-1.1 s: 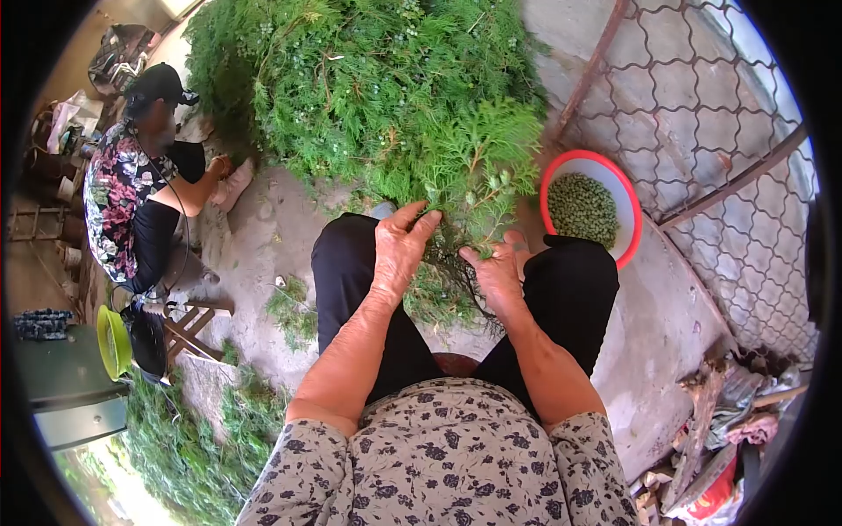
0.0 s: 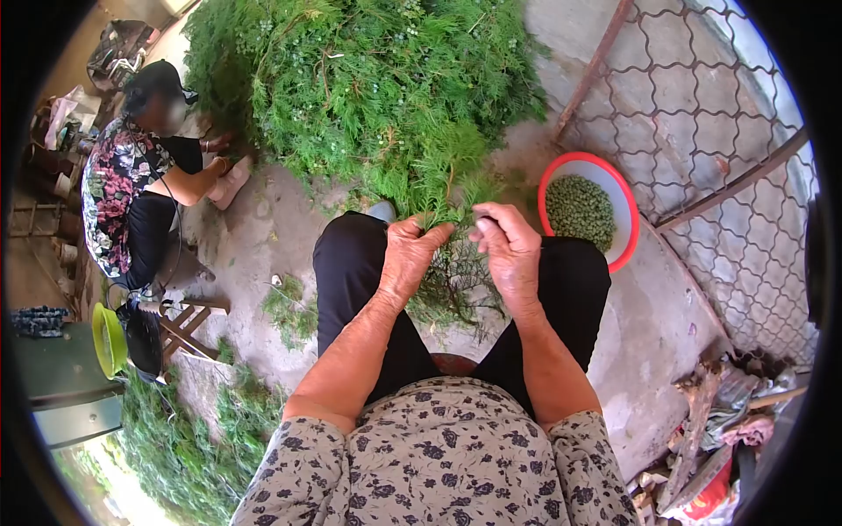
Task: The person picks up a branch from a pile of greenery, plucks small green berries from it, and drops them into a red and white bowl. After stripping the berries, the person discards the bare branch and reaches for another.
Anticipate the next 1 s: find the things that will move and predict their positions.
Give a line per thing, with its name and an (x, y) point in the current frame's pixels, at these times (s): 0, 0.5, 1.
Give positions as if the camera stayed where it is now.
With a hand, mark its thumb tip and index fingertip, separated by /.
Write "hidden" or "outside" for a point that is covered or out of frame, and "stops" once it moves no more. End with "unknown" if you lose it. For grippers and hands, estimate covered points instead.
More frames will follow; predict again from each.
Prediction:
left hand: (449, 227)/(450, 221) (458, 239)/(461, 235) (455, 230)/(458, 225)
right hand: (482, 223)/(479, 209) (473, 231)/(465, 212) (465, 226)/(467, 211)

